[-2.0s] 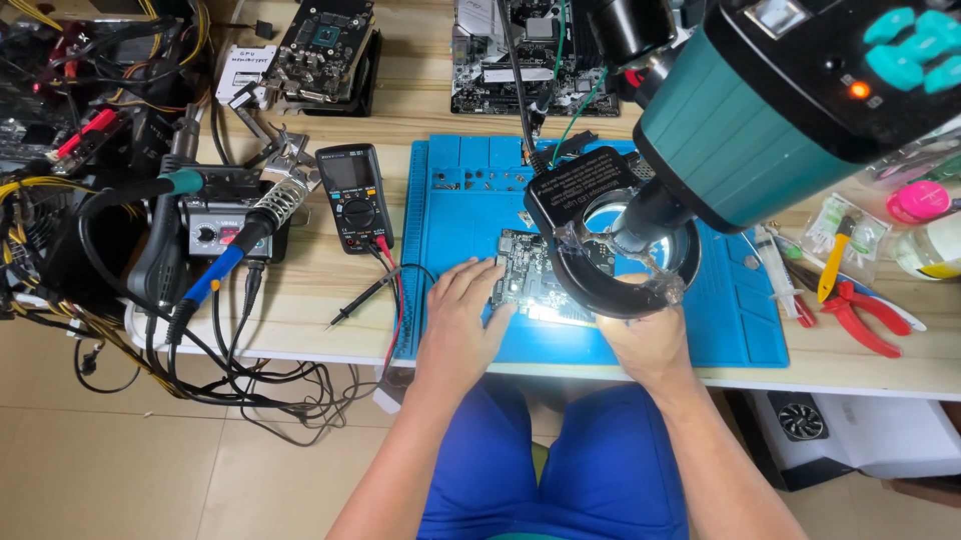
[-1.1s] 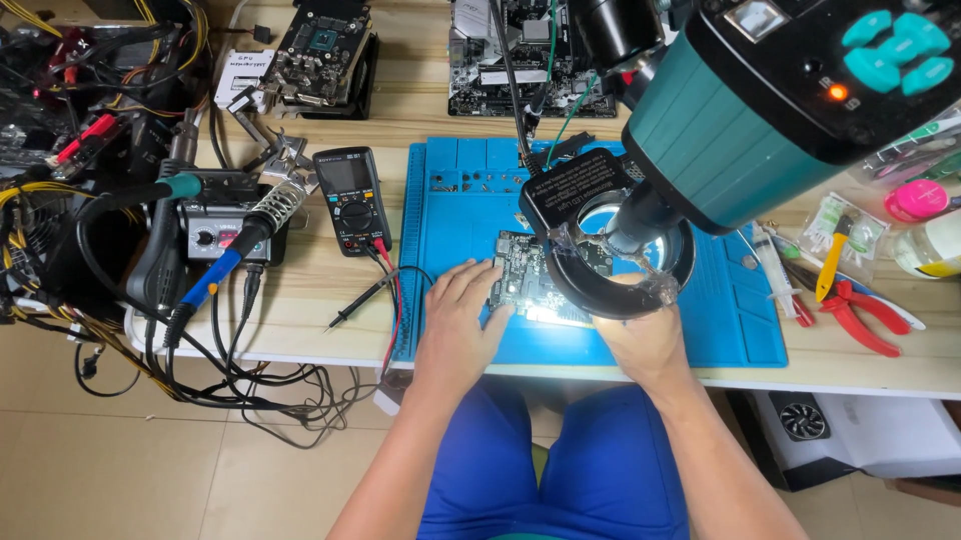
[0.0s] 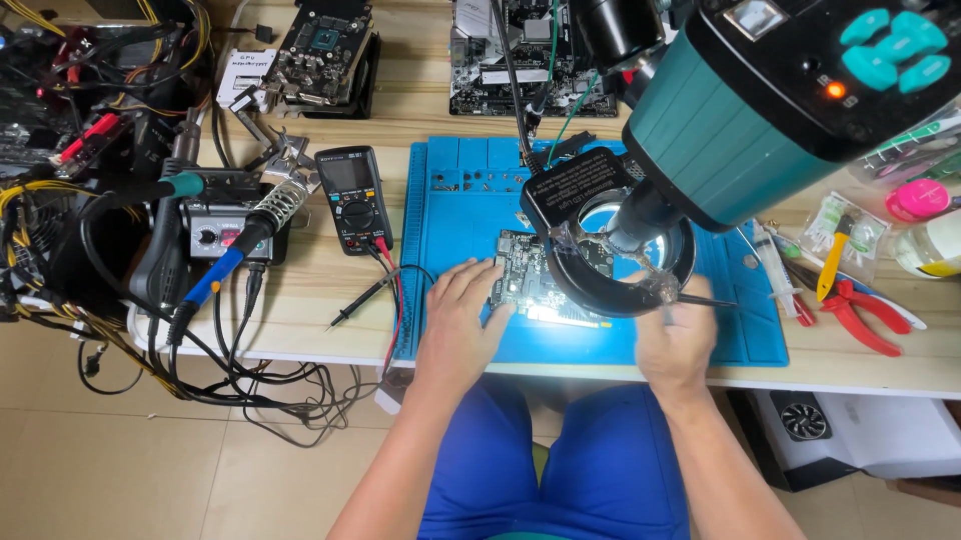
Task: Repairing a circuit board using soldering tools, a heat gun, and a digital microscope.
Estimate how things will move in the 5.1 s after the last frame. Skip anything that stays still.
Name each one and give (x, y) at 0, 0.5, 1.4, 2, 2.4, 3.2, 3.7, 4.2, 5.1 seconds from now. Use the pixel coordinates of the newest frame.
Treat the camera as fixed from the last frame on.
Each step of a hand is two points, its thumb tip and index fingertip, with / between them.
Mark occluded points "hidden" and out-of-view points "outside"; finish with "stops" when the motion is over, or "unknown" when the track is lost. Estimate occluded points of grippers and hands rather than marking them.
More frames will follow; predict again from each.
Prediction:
black heat gun handpiece: (162, 249) (162, 249) (162, 249) (162, 249) (162, 249) (157, 246) (69, 305) (262, 352) (744, 469)
black tweezers: (697, 300) (797, 284) (750, 293) stops
left hand: (510, 307)/(501, 270) (508, 305)/(499, 266) (513, 303)/(502, 282) outside unknown
right hand: (651, 287)/(641, 286) (768, 297)/(775, 274) (589, 460)/(586, 467) (435, 448)/(436, 448) (383, 402)/(382, 404) (501, 498)/(499, 496) (510, 511)/(508, 509) outside (703, 446)/(760, 434)

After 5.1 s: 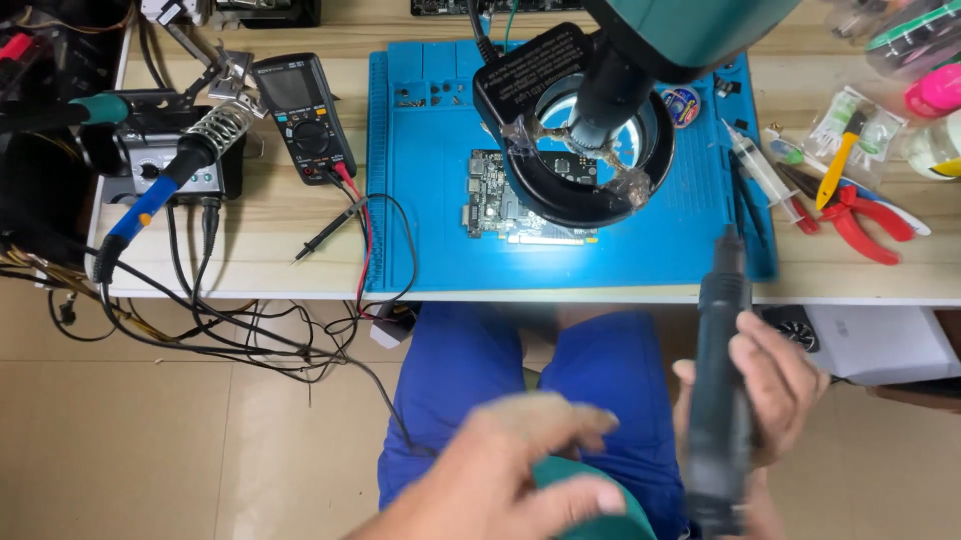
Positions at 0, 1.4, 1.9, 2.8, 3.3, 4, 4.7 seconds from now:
black heat gun handpiece: (719, 382) (764, 218) (755, 225) (751, 212) stops
left hand: (608, 493)/(613, 419) (458, 241)/(452, 218) stops
right hand: (679, 362)/(739, 346) (632, 237)/(649, 205) (638, 243)/(654, 220) (640, 242)/(660, 201) (639, 241)/(656, 205) stops

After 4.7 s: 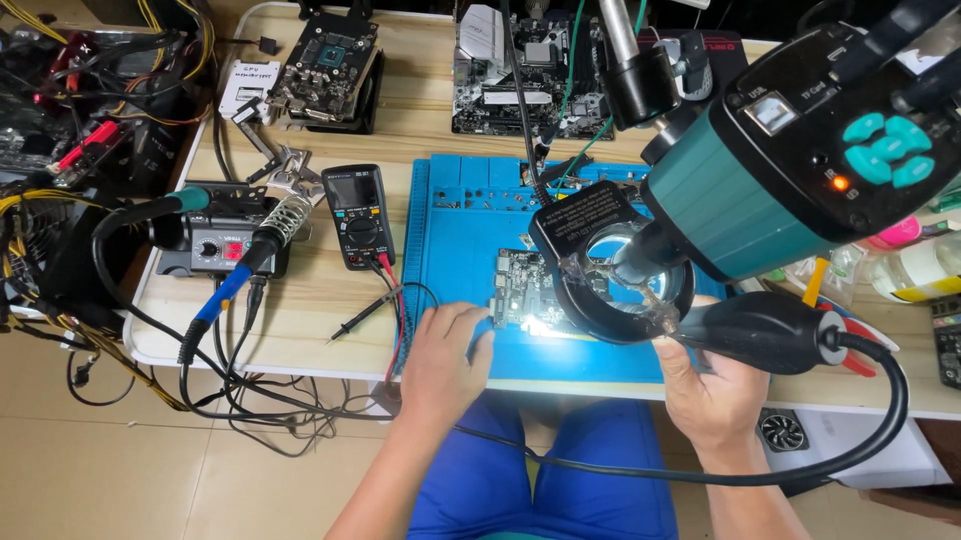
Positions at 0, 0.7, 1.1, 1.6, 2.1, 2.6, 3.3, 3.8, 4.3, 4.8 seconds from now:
right hand: (661, 344)/(670, 314) (665, 345)/(672, 322) (659, 340)/(674, 341) (656, 342)/(661, 322) (657, 341)/(665, 324) (659, 338)/(668, 314) (662, 332)/(669, 335) (665, 342)/(673, 312) stops

